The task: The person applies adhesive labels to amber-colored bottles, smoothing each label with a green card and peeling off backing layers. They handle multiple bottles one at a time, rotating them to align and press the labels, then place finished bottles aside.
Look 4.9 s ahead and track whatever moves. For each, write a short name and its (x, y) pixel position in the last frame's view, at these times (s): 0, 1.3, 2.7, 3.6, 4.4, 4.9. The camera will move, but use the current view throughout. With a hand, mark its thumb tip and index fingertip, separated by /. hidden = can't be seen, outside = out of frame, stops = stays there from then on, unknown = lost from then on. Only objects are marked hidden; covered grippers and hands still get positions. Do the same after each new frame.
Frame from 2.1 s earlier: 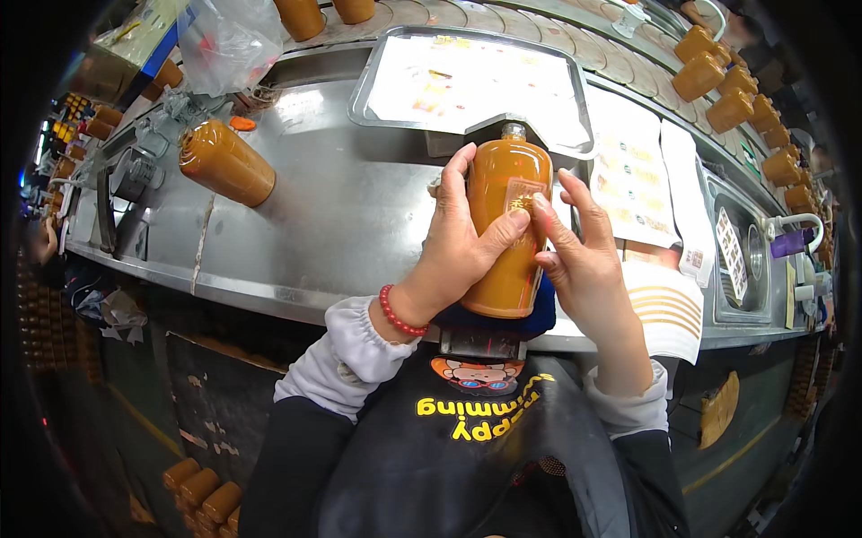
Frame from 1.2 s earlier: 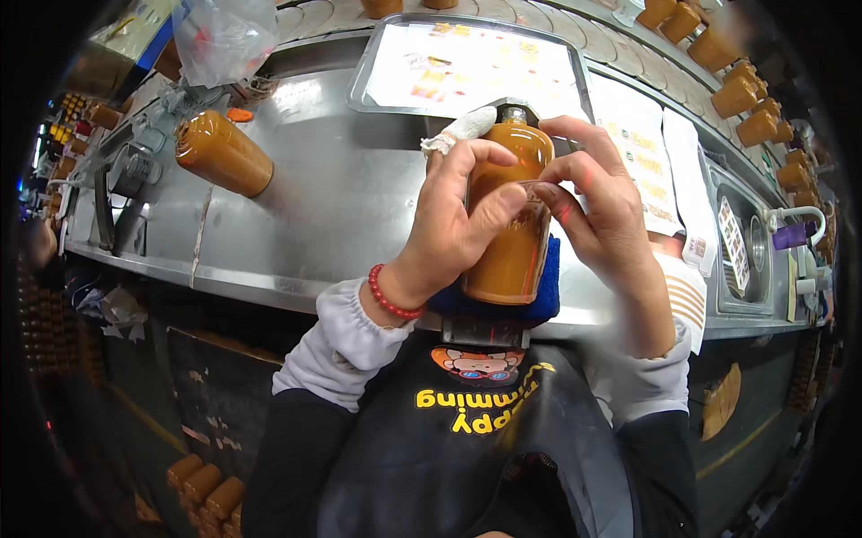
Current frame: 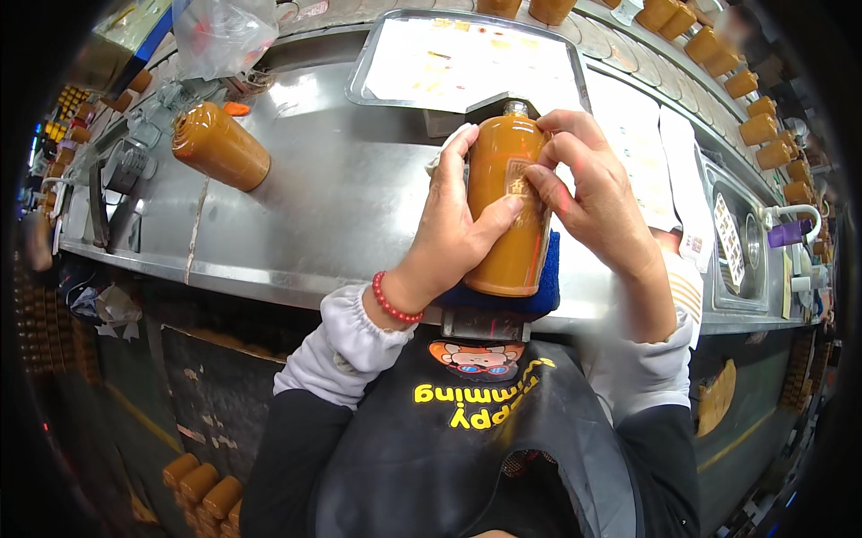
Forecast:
amber bottle: (508, 204) (525, 221) (532, 225) (532, 223) (527, 218) (522, 214)
small square gold label: (523, 183) (541, 196) (547, 198) (550, 189) (540, 189) (536, 183)
left hand: (513, 202)/(474, 134) (522, 181)/(496, 137) (524, 196)/(500, 147) (524, 193)/(500, 144) (525, 195)/(493, 140) (520, 195)/(489, 139)
right hand: (534, 170)/(551, 167) (547, 236)/(553, 186) (547, 255)/(554, 200) (551, 251)/(556, 199) (550, 250)/(554, 195) (544, 247)/(547, 195)

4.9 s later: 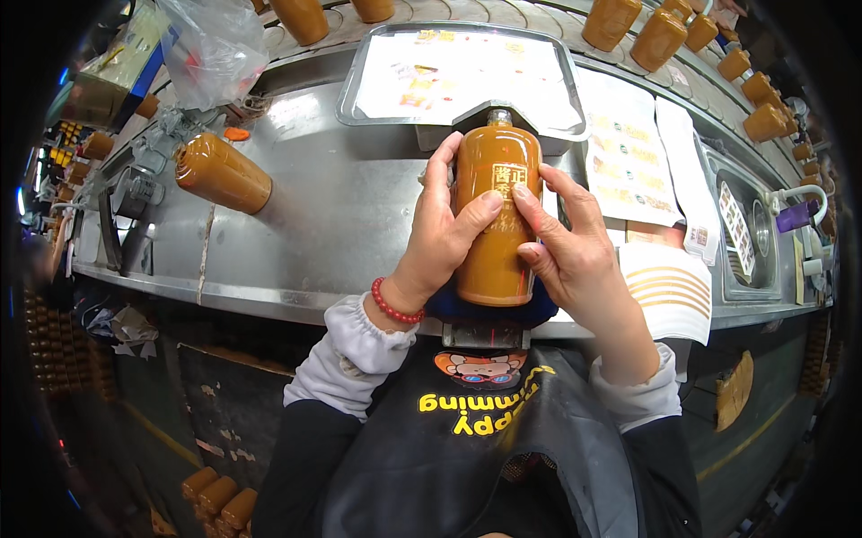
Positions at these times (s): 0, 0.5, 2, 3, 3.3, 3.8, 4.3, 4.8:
amber bottle: (497, 215) (497, 213) (492, 204) (487, 201) (488, 216) (481, 227) (489, 232) (491, 235)
green card: hidden (567, 187) (513, 218) (562, 110) (591, 120) (563, 201) (552, 192) (556, 208)
small square gold label: (509, 183) (507, 182) (500, 174) (489, 180) (494, 197) (487, 222) (494, 221) (497, 224)
left hand: (492, 196)/(463, 143) (493, 192)/(466, 141) (494, 290)/(447, 203) (451, 117)/(477, 124) (488, 117)/(510, 140) (461, 104)/(491, 117) (469, 108)/(503, 113) (479, 111)/(510, 114)
right hand: (521, 247)/(518, 193) (561, 176)/(568, 152) (514, 224)/(521, 207) (556, 117)/(558, 103) (594, 124)/(575, 97) (534, 229)/(544, 169) (498, 215)/(523, 140) (518, 188)/(529, 139)

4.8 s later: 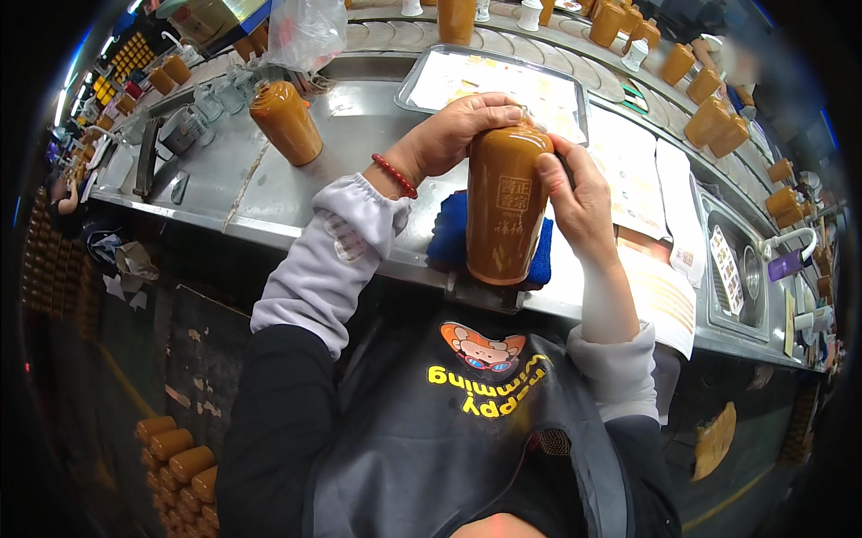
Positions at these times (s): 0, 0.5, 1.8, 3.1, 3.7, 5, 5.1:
amber bottle: (508, 203) (496, 206) (185, 422) hidden hidden hidden hidden
amber bottle: (285, 122) (285, 122) (285, 122) (275, 132) (450, 188) (500, 209) (502, 212)
small square gold label: (513, 195) (501, 220) hidden hidden hidden hidden hidden
left hand: (512, 108)/(533, 117) (495, 123)/(509, 126) (157, 420)/(159, 427) (271, 96)/(257, 85) (416, 86)/(445, 93) (496, 267)/(482, 186) (497, 267)/(484, 185)
right hand: (532, 163)/(544, 138) (550, 192)/(565, 163) (399, 227)/(385, 209) (410, 260)/(389, 229) (503, 276)/(510, 198) (582, 109)/(565, 100) (580, 100)/(569, 91)

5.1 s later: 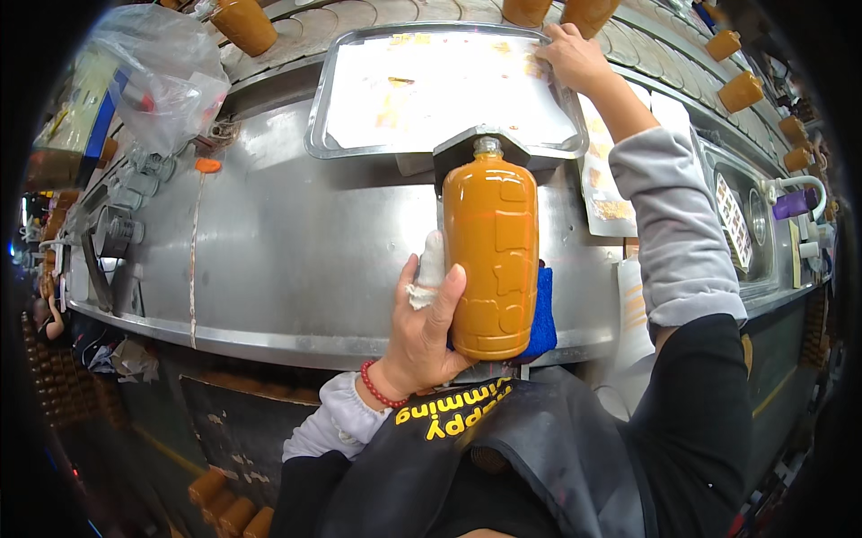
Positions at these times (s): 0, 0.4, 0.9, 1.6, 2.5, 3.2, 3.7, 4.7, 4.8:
large gold character label with red logo: (536, 66) (536, 55) (548, 56) (568, 240) (497, 237) (494, 234) stops
left hand: (497, 343)/(464, 267) (497, 350)/(461, 269) (496, 345)/(460, 264) (493, 338)/(433, 245) (471, 251)/(441, 180) (494, 264)/(442, 182) (489, 263)/(442, 180) (485, 258)/(440, 181) (475, 246)/(440, 178)
right hand: (557, 60)/(540, 49) (537, 36)/(558, 32) (548, 34)/(560, 35) (597, 205)/(603, 197) (498, 192)/(516, 188) (498, 187)/(512, 180) (496, 189)/(513, 182) (515, 158)/(519, 142) (529, 161)/(528, 137)

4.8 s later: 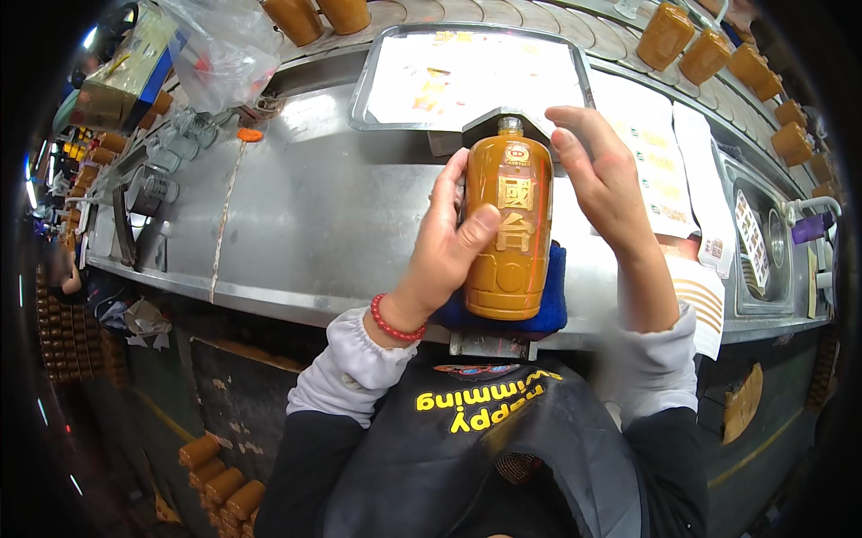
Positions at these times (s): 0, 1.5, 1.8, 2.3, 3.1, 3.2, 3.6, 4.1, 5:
green card: hidden hidden hidden hidden (593, 149) (576, 143) (490, 212) (559, 224) (573, 222)
large gold character label with red logo: (515, 202) (515, 205) (518, 205) (514, 206) (517, 200) (516, 201) (512, 184) (514, 203) (514, 199)
left hand: (495, 209)/(469, 156) (502, 151)/(491, 140) (519, 203)/(515, 146) (499, 138)/(507, 118) (519, 243)/(536, 190) (519, 242)/(536, 189) (446, 211)/(446, 158) (492, 253)/(500, 184) (497, 185)/(486, 140)
right hand: (549, 139)/(549, 121) (531, 197)/(549, 150) (530, 199)/(548, 151) (530, 200)/(548, 152) (579, 158)/(581, 123) (570, 150)/(571, 120) (522, 221)/(501, 203) (566, 206)/(562, 200) (576, 204)/(572, 205)

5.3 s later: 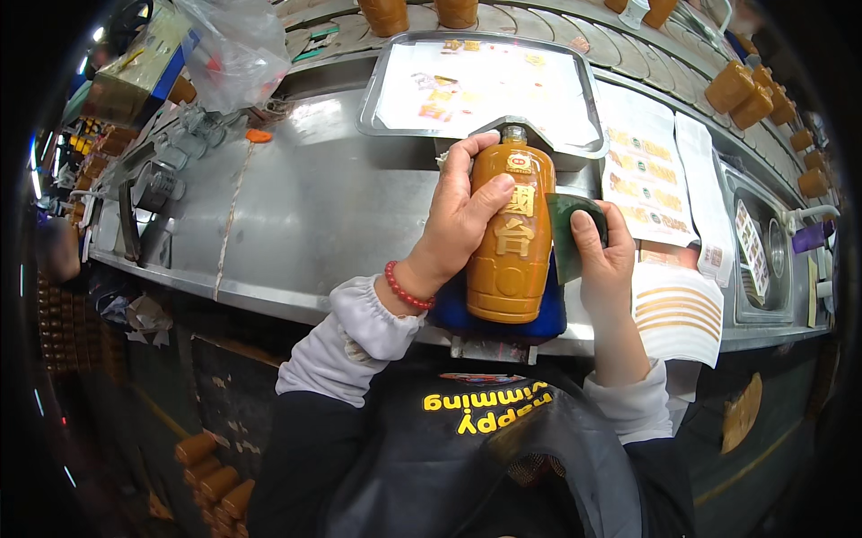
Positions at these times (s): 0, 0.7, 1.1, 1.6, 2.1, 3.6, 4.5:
amber bottle: (510, 231) (509, 232) (510, 231) (511, 231) (509, 230) (527, 211) (513, 231)
green card: (572, 229) (579, 219) (567, 218) (549, 215) (560, 237) hidden hidden
large gold character label with red logo: (517, 208) (513, 206) (516, 204) (519, 202) (509, 204) (521, 190) (515, 200)
long label strip with green emblem: hidden hidden hidden hidden hidden (639, 125) (650, 157)
left hand: (497, 181)/(491, 138) (505, 331)/(497, 251) (511, 312)/(472, 223) (509, 316)/(463, 223) (506, 316)/(458, 224) (505, 327)/(534, 283) (505, 284)/(534, 237)
right hand: (577, 212)/(572, 212) (571, 220)/(576, 214) (514, 207)/(519, 190) (546, 249)/(543, 231) (557, 226)/(554, 219) (670, 116)/(674, 115) (698, 143)/(716, 149)

